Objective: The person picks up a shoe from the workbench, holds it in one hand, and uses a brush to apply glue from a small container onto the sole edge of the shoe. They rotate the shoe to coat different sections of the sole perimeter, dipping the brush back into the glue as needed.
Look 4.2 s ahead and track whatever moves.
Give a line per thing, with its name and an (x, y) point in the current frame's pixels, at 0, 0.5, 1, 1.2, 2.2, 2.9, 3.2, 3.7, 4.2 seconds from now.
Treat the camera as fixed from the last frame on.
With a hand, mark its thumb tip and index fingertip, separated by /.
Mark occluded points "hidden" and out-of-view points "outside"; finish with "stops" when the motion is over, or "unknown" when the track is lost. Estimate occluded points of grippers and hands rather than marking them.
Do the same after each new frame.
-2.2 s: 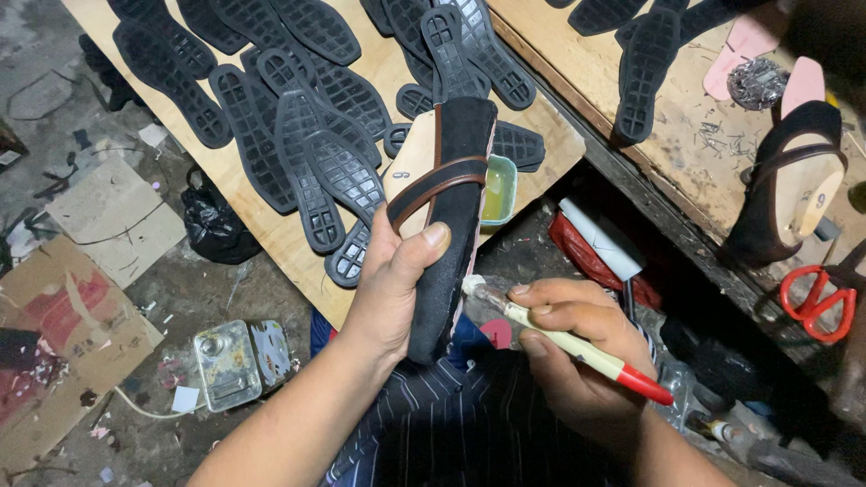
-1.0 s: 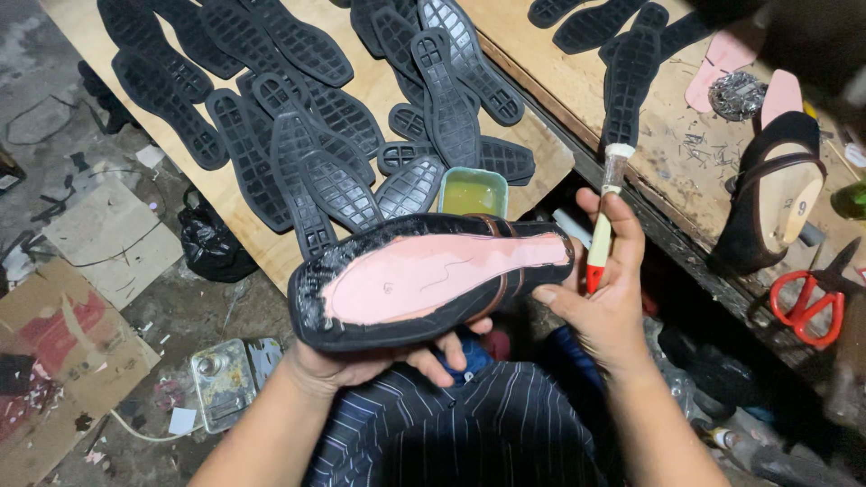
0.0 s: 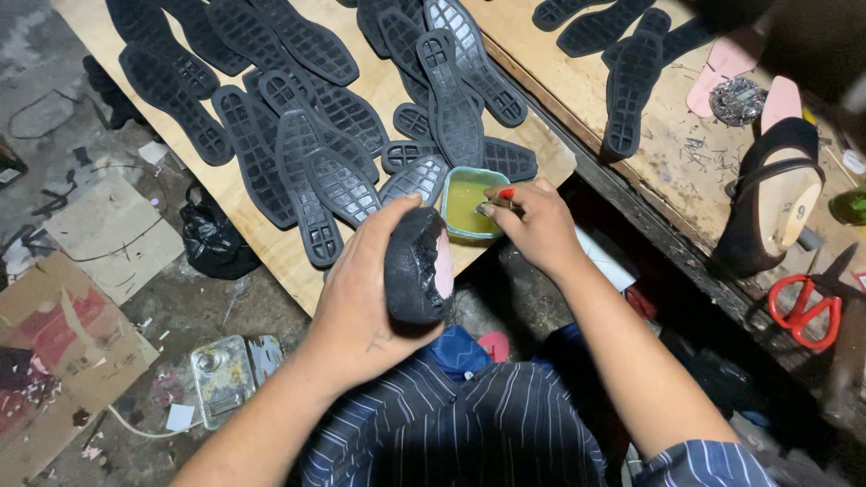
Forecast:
black shoe with brown-trimmed strap and pink underside: (418, 266) (419, 267) (442, 273) (439, 274) (450, 282) stops
glue brush with cream and red handle: (502, 200) (542, 216) (592, 294) (589, 325) (605, 322) (601, 322) (609, 314) (596, 318) (591, 327)
left hand: (439, 321)/(411, 202) (440, 294)/(411, 200) (455, 307)/(438, 212) (454, 309)/(434, 213) (458, 329)/(442, 224) (453, 334)/(443, 226) (453, 337)/(446, 230) (458, 331)/(449, 230) (462, 329)/(449, 234)
right hand: (489, 210)/(492, 195) (537, 212)/(528, 205) (560, 303)/(575, 274) (547, 320)/(567, 298) (558, 318)/(577, 298) (554, 322)/(572, 299) (561, 310)/(582, 288) (548, 316)/(568, 295) (543, 324)/(559, 303)

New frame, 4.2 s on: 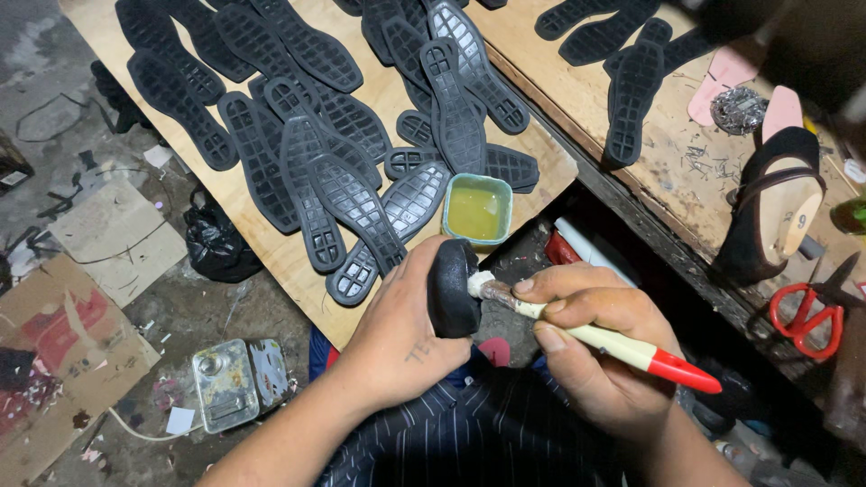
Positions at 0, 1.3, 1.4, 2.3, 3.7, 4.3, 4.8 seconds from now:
black shoe with brown-trimmed strap and pink underside: (455, 289) (454, 286) (454, 286) (454, 286) (386, 243) (408, 259) (450, 273)
glue brush with cream and red handle: (591, 334) (577, 335) (577, 338) (570, 339) (511, 205) (551, 226) (597, 234)
left hand: (463, 335)/(450, 240) (468, 338)/(457, 253) (470, 338)/(456, 248) (471, 341)/(457, 248) (391, 268)/(363, 188) (413, 266)/(398, 180) (453, 289)/(451, 193)
right hand: (543, 331)/(560, 310) (534, 328)/(552, 311) (533, 329)/(551, 312) (532, 335)/(542, 321) (497, 215)/(502, 200) (542, 218)/(540, 214) (575, 235)/(586, 220)

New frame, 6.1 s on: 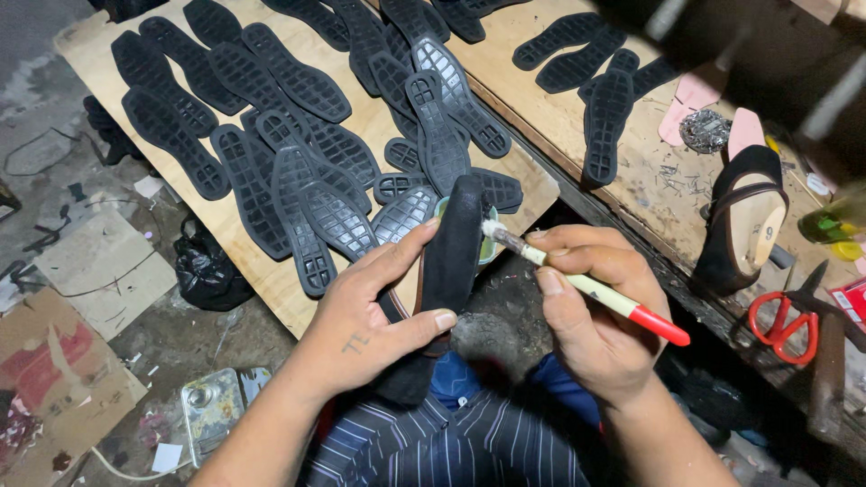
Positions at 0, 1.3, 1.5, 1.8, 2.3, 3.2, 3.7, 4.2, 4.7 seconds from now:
glue brush with cream and red handle: (585, 283) (586, 269) (582, 273) (576, 274) (569, 284) (566, 283) (583, 243) (553, 262) (573, 254)
left hand: (445, 325)/(431, 221) (452, 327)/(439, 226) (452, 327)/(439, 225) (453, 325)/(435, 225) (453, 318)/(435, 221) (452, 315)/(437, 219) (450, 306)/(439, 218) (453, 294)/(440, 208) (452, 291)/(447, 207)
right hand: (547, 277)/(562, 258) (550, 264)/(566, 244) (547, 266)/(563, 246) (543, 269)/(558, 249) (534, 276)/(548, 257) (532, 279)/(546, 257) (553, 249)/(565, 236) (523, 256)/(532, 237) (545, 253)/(548, 240)

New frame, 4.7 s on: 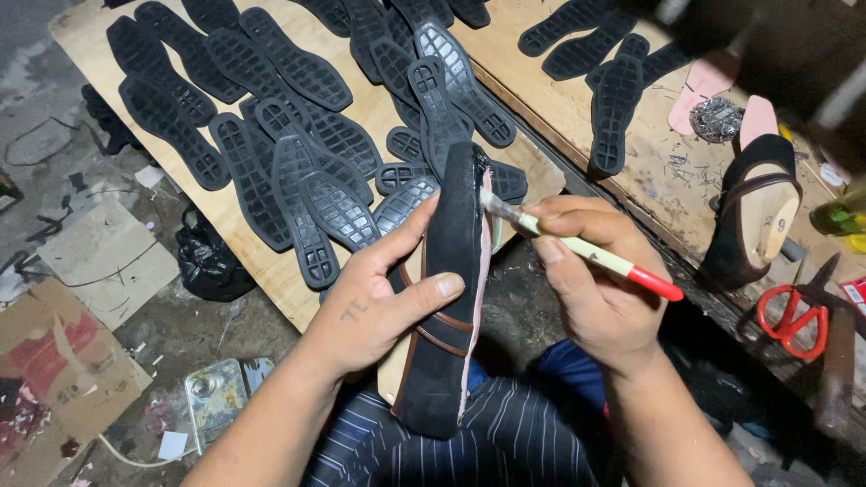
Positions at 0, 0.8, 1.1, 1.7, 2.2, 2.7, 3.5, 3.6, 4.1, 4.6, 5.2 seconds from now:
black shoe with brown-trimmed strap and pink underside: (448, 287) (446, 289) (446, 288) (443, 287) (443, 289) (410, 305) (407, 297) (413, 299) (422, 298) (434, 298) (432, 300)
glue brush with cream and red handle: (579, 246) (573, 249) (567, 255) (560, 267) (552, 280) (502, 223) (563, 221) (570, 214) (564, 237) (576, 217) (566, 240)
left hand: (454, 284)/(449, 198) (458, 283)/(449, 198) (457, 277)/(445, 195) (450, 265)/(441, 190) (442, 259)/(444, 189) (361, 261)/(413, 243) (385, 283)/(406, 239) (398, 284)/(412, 239) (418, 298)/(413, 234) (437, 313)/(426, 234) (437, 307)/(425, 234)
right hand: (550, 246)/(554, 232) (542, 248)/(546, 226) (538, 256)/(542, 235) (532, 272)/(535, 248) (522, 284)/(524, 262) (492, 232)/(497, 217) (571, 215)/(563, 210) (582, 213)/(572, 202) (549, 236)/(550, 222) (568, 222)/(574, 201) (553, 247)/(557, 231)

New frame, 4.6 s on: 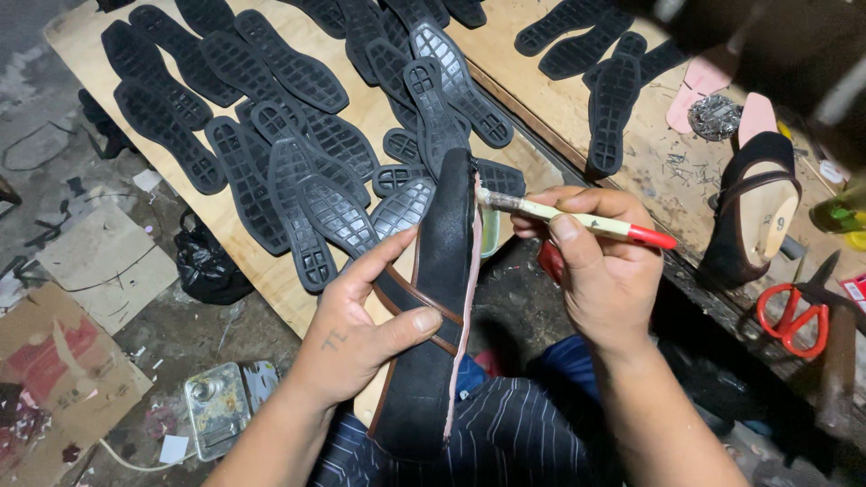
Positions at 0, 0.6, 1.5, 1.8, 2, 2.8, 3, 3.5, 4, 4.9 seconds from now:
black shoe with brown-trimmed strap and pink underside: (432, 302) (430, 303) (428, 301) (430, 301) (428, 300) (426, 290) (425, 286) (427, 272) (428, 278) (440, 279)
glue brush with cream and red handle: (574, 219) (563, 242) (551, 278) (566, 272) (558, 275) (547, 299) (548, 307) (563, 322) (573, 296) (563, 254)
left hand: (435, 317)/(423, 237) (435, 311)/(423, 237) (424, 297)/(416, 236) (427, 303)/(420, 237) (428, 302)/(420, 235) (422, 295)/(412, 230) (421, 295)/(407, 227) (424, 301)/(405, 219) (420, 316)/(413, 224) (442, 333)/(423, 236)
right hand: (566, 224)/(571, 203) (551, 249)/(554, 233) (535, 289)/(541, 268) (549, 284)/(556, 267) (540, 285)/(547, 262) (531, 308)/(535, 289) (530, 316)/(536, 295) (540, 328)/(554, 310) (553, 306)/(563, 280) (536, 258)/(558, 237)

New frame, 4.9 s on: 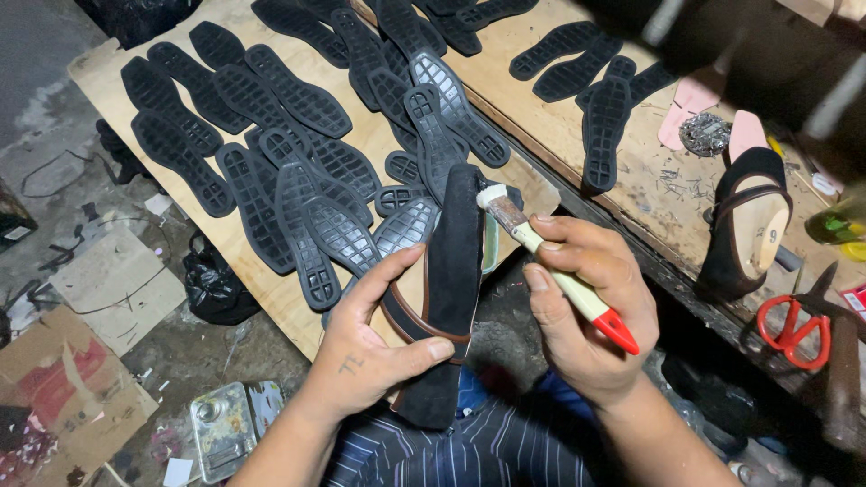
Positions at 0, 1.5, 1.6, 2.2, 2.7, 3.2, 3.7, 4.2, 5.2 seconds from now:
black shoe with brown-trimmed strap and pink underside: (441, 295) (432, 295) (432, 297) (400, 302) (373, 298) (412, 288) (419, 280) (417, 285) (418, 287)
glue brush with cream and red handle: (558, 268) (561, 316) (576, 303) (548, 228) (509, 218) (544, 296) (551, 305) (534, 341) (537, 343)
left hand: (444, 348)/(424, 253) (435, 337)/(415, 248) (433, 335)/(415, 250) (361, 304)/(391, 264) (311, 295)/(367, 276) (384, 296)/(387, 252) (414, 322)/(387, 250) (406, 307)/(385, 254) (404, 301)/(384, 253)
right hand: (533, 273)/(552, 252) (534, 318)/(540, 301) (542, 299)/(555, 290) (532, 232)/(531, 223) (503, 228)/(507, 212) (543, 304)/(546, 283) (541, 307)/(542, 290) (517, 345)/(526, 326) (522, 351)/(527, 330)

